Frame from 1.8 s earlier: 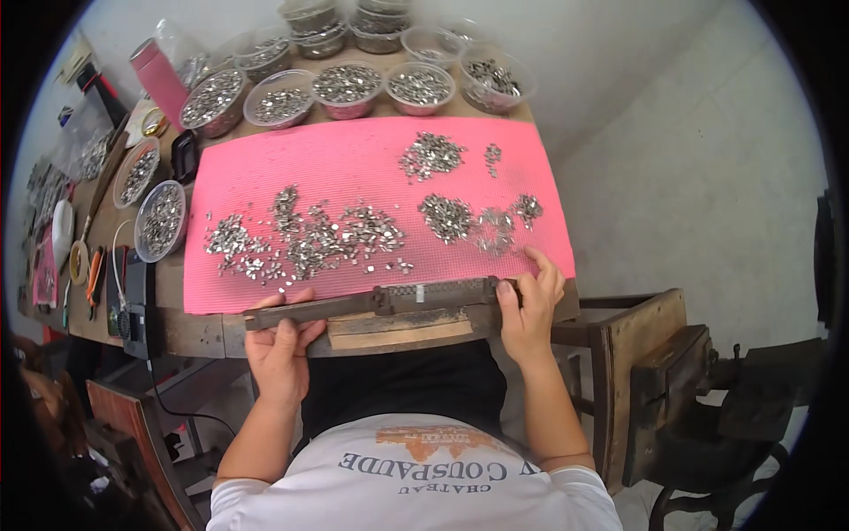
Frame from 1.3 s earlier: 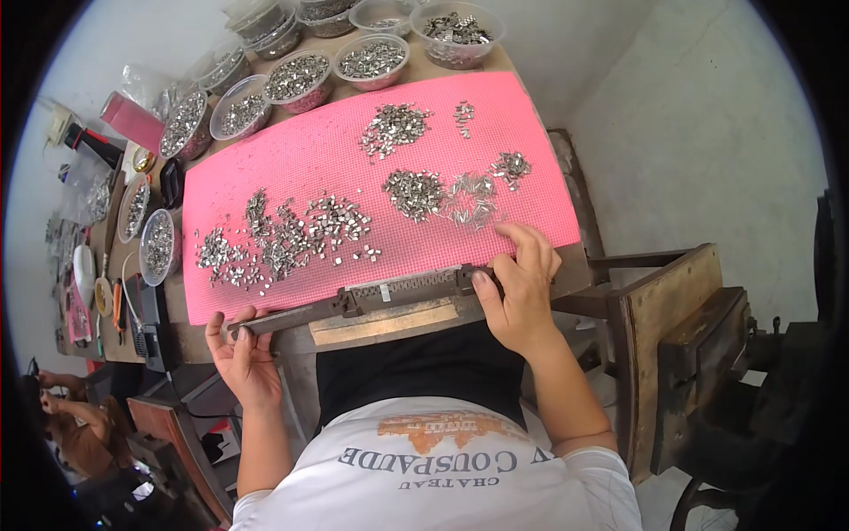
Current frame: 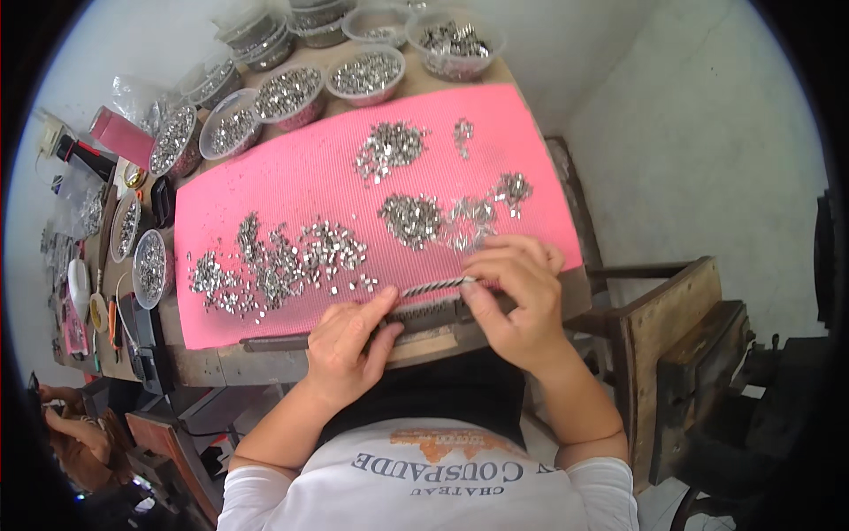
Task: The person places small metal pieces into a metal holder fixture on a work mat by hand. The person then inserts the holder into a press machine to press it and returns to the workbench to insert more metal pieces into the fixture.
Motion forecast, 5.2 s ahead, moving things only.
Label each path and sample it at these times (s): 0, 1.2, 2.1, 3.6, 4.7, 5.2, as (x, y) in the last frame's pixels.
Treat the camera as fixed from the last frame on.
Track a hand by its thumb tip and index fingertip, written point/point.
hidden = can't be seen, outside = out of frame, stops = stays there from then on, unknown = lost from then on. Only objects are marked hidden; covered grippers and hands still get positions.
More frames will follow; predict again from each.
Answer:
silver metal link strip: (431, 285) (444, 321) stops
left hand: (394, 325)/(393, 288) (350, 226)/(347, 209) (356, 193)/(354, 186) (390, 316)/(389, 303) (428, 332)/(432, 319) (436, 330)/(441, 316)
right hand: (469, 287)/(471, 277) (471, 162)/(476, 160) (482, 188)/(481, 183) (526, 265)/(525, 256) (465, 321)/(466, 307) (465, 319)/(460, 306)

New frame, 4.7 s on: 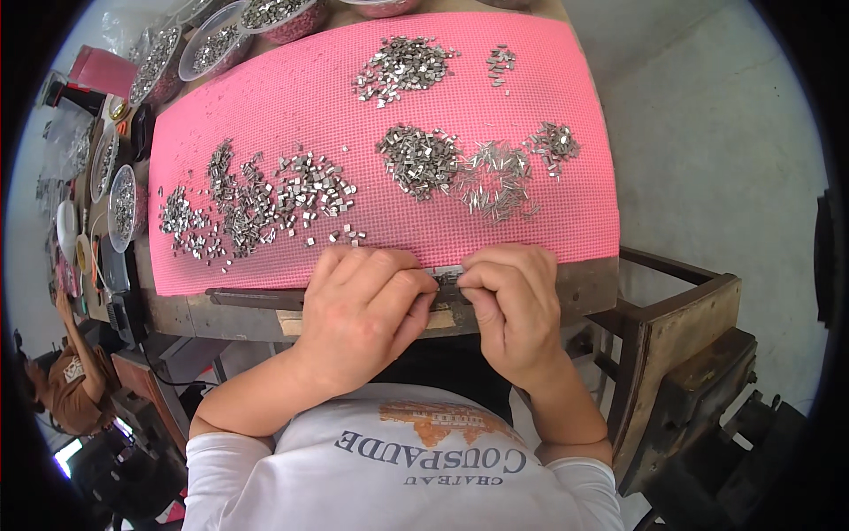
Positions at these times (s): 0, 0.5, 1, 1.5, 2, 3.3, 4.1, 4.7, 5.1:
left hand: (415, 297)/(422, 285) (426, 296)/(434, 282) (434, 302)/(446, 282) (215, 279)/(209, 266) (227, 267)/(213, 263) (221, 265)/(211, 262) (215, 287)/(206, 282) (211, 290)/(201, 286) (211, 292)/(201, 287)
right hand: (463, 291)/(467, 278) (464, 287)/(460, 274) (479, 295)/(472, 278) (429, 414)/(403, 341) unknown

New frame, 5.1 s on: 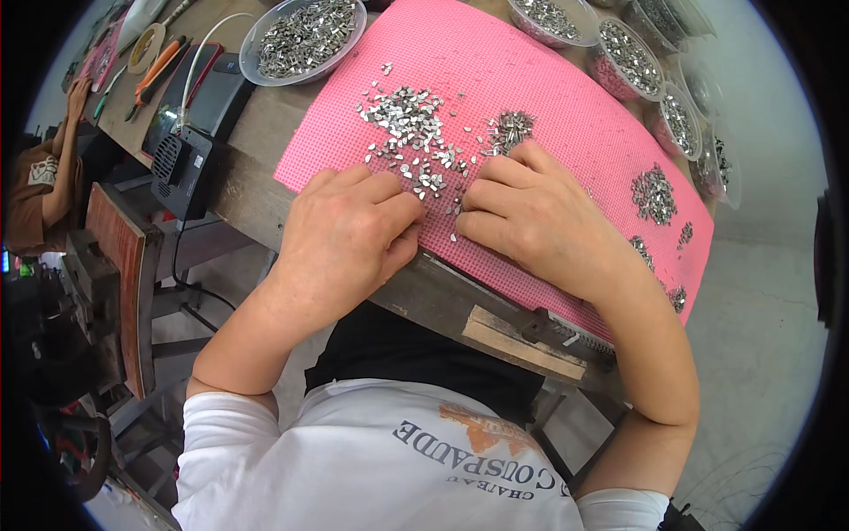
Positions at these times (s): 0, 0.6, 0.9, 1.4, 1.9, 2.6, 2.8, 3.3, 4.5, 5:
left hand: (408, 232)/(403, 221) (417, 232)/(411, 220) (455, 262)/(457, 253) (534, 336)/(557, 334) (541, 347)/(559, 332) (535, 334)/(557, 332) (537, 329)/(559, 326) (538, 326)/(573, 317) (558, 332)/(602, 316) (395, 195)/(418, 183)
right hand: (484, 238)/(476, 229) (474, 241)/(470, 231) (577, 289)/(581, 280) (578, 348)/(591, 344) (562, 346)/(581, 342) (565, 346)/(580, 332) (568, 347)/(583, 338) (564, 352)/(577, 335) (582, 351)/(588, 338) (563, 348)/(575, 324)

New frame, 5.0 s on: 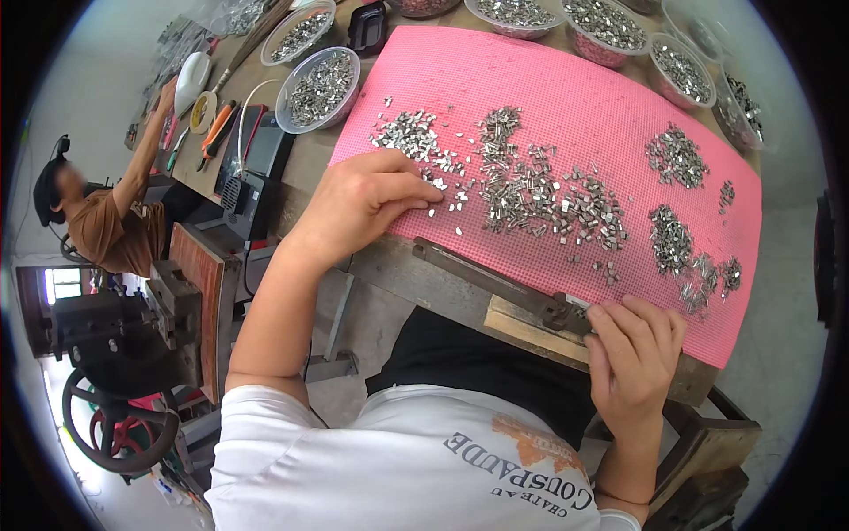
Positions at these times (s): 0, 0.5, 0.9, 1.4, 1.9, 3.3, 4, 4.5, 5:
long dark metal holder fixture: (547, 307) (547, 307) (547, 307) (547, 307) (547, 307) (547, 307) (547, 307) (557, 322) (551, 312)
silver metal link strip: (615, 323) (615, 323) (615, 323) (615, 323) (615, 323) (615, 323) (615, 323) (597, 338) (595, 323)
left hand: (415, 203)/(430, 190) (425, 208)/(422, 199) (423, 218)/(429, 210) (413, 218)/(411, 210) (588, 334)/(601, 329) (585, 343)/(627, 320) (538, 340)/(570, 306) (499, 321)/(517, 312) (500, 310)/(524, 297)
right hand: (595, 340)/(599, 310) (519, 294)/(515, 274) (470, 245)/(471, 242) (602, 300)/(608, 291) (625, 347)/(637, 340) (611, 346)/(625, 334) (630, 360)/(650, 331) (625, 366)/(648, 349) (630, 361)/(651, 339)

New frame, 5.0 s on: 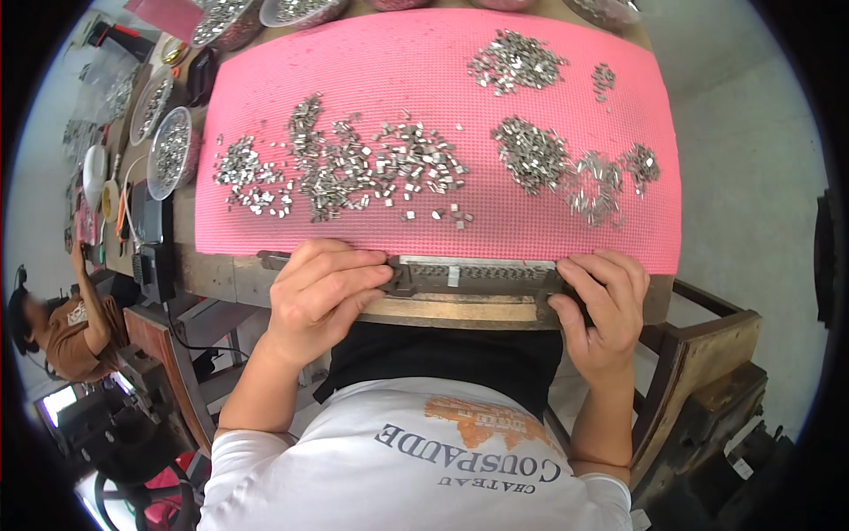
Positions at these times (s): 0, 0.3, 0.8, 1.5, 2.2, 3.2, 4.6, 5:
left hand: (375, 290)/(384, 269) outside/(445, 503) (287, 503)/(277, 527) (382, 241)/(384, 222) (400, 210)/(399, 203) (391, 208)/(387, 203) (420, 270)/(424, 259) (444, 284)/(458, 268)
right hand: (552, 299)/(564, 267) (642, 422)/(633, 400) (573, 427)/(555, 393) (477, 267)/(438, 233) (515, 257)/(506, 233) (514, 253)/(507, 239) (497, 285)/(496, 273) (489, 280)/(488, 268)

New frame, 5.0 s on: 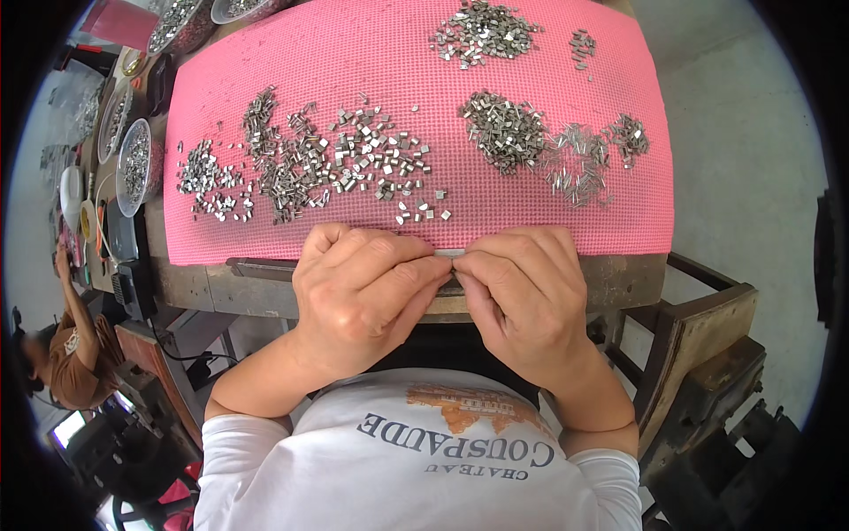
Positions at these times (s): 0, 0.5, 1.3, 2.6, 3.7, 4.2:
left hand: (424, 279)/(436, 263) (420, 278)/(432, 248) (384, 231)/(389, 213) (369, 225)/(374, 212) (442, 276)/(460, 259) (417, 269)/(423, 235)
right hand: (471, 272)/(468, 262) (468, 273)/(465, 263) (476, 226)/(462, 208) (476, 218)/(464, 204) (491, 275)/(493, 260) (495, 275)/(494, 261)

